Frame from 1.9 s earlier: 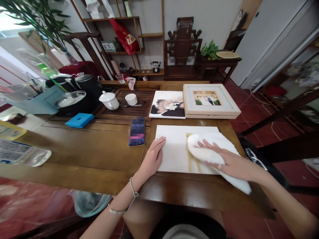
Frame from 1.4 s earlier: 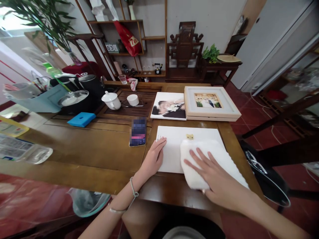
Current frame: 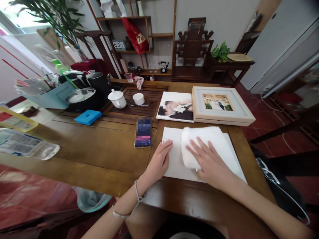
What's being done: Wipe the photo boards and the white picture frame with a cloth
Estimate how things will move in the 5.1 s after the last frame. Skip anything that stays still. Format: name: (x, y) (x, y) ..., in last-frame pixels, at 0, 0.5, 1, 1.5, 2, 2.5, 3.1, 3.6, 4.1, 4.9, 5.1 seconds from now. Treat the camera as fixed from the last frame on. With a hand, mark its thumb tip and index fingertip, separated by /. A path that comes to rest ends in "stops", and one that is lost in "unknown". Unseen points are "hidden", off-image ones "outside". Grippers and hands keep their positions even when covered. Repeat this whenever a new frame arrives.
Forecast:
white cloth: (205, 147) (202, 143) (206, 165) (193, 160) (202, 143) (203, 156) (197, 135) (239, 178) (228, 142) (224, 144) (228, 173)
right hand: (200, 170)/(186, 149) (193, 157)/(184, 139) (203, 184)/(182, 165) (176, 181)/(169, 158) (196, 157)/(185, 140) (193, 170)/(182, 152) (196, 148)/(183, 135) (245, 200)/(214, 172) (217, 155)/(207, 137) (215, 156)/(203, 135) (230, 191)/(205, 160)

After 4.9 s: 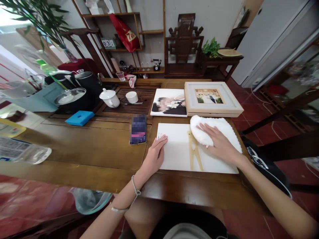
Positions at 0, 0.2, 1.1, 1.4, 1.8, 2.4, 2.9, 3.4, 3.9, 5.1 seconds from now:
white cloth: (215, 134) (219, 160) (217, 168) (211, 135) (215, 173) (205, 132) (200, 154) (190, 150) (200, 137) (170, 128)
right hand: (207, 147)/(196, 128) (221, 177)/(198, 150) (227, 186)/(196, 158) (207, 148)/(192, 129) (213, 193)/(187, 164) (195, 143)/(187, 126) (213, 171)/(185, 154) (171, 159)/(168, 143) (198, 153)/(185, 137) (169, 137)/(159, 131)

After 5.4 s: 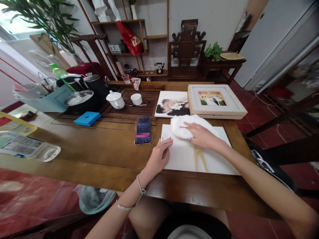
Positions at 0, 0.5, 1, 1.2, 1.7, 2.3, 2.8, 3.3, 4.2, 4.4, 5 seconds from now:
white cloth: (192, 127) (219, 160) (219, 133) (229, 156) (220, 131) (231, 165) (219, 134) (217, 140) (200, 133) (194, 151) (188, 142)
left hand: (167, 149)/(176, 144) (167, 149)/(176, 144) (167, 149)/(176, 144) (167, 149)/(176, 144) (167, 149)/(175, 144) (167, 149)/(175, 144) (167, 149)/(176, 144) (168, 149)/(175, 142) (169, 148)/(173, 138) (167, 147)/(173, 139) (170, 149)/(175, 136)
right hand: (192, 138)/(179, 128) (229, 174)/(204, 155) (211, 144)/(200, 127) (231, 172)/(204, 149) (216, 141)/(202, 125) (238, 185)/(207, 158) (207, 144)/(199, 126) (209, 153)/(196, 134) (190, 145)/(183, 128) (183, 167)/(173, 146) (177, 161)/(168, 144)

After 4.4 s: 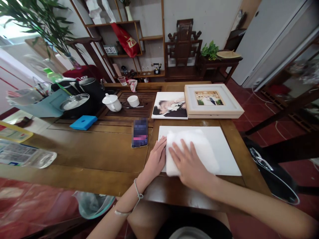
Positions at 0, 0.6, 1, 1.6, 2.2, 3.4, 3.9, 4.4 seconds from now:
white cloth: (191, 152) (185, 143) (203, 150) (190, 131) (199, 156) (207, 171) (217, 135) (223, 163)
right hand: (180, 169)/(170, 148) (175, 163)/(165, 146) (202, 165)/(181, 150) (190, 144)/(174, 132) (199, 170)/(179, 153) (208, 187)/(184, 169) (215, 146)/(201, 132) (219, 179)/(197, 154)

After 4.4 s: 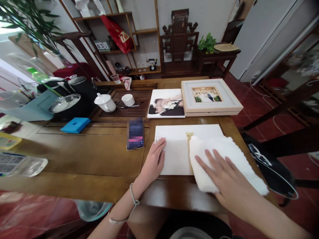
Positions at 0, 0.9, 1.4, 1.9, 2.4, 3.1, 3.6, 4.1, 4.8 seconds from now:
white cloth: (222, 163) (226, 158) (232, 158) (220, 131) (219, 148) (214, 161) (198, 140) (195, 136) (194, 139)
right hand: (218, 179)/(196, 154) (221, 172)/(203, 149) (225, 171)/(210, 146) (208, 143)/(200, 125) (217, 162)/(197, 143) (212, 177)/(189, 156) (186, 160)/(178, 140) (185, 151)/(177, 134) (185, 155)/(175, 139)

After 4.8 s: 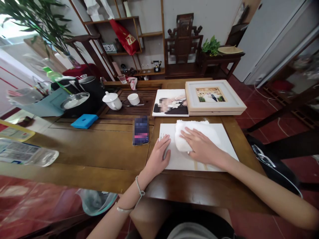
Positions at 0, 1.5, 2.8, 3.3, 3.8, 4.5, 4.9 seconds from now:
white cloth: (197, 136) (218, 129) (233, 160) (222, 128) (233, 142) (225, 129) (230, 157)
white photo board with wooden back stand: (197, 146) (197, 147) (196, 146) (197, 147) (200, 157) (199, 149) (197, 148)
left hand: (169, 150)/(174, 140) (169, 150)/(174, 140) (169, 150)/(174, 140) (169, 150)/(174, 141) (171, 150)/(178, 146) (170, 148)/(175, 143) (170, 148)/(175, 141)
right hand: (189, 152)/(179, 136) (210, 143)/(197, 127) (234, 180)/(207, 153) (207, 137)/(200, 123) (218, 151)/(211, 131) (212, 140)/(204, 123) (216, 176)/(204, 149)

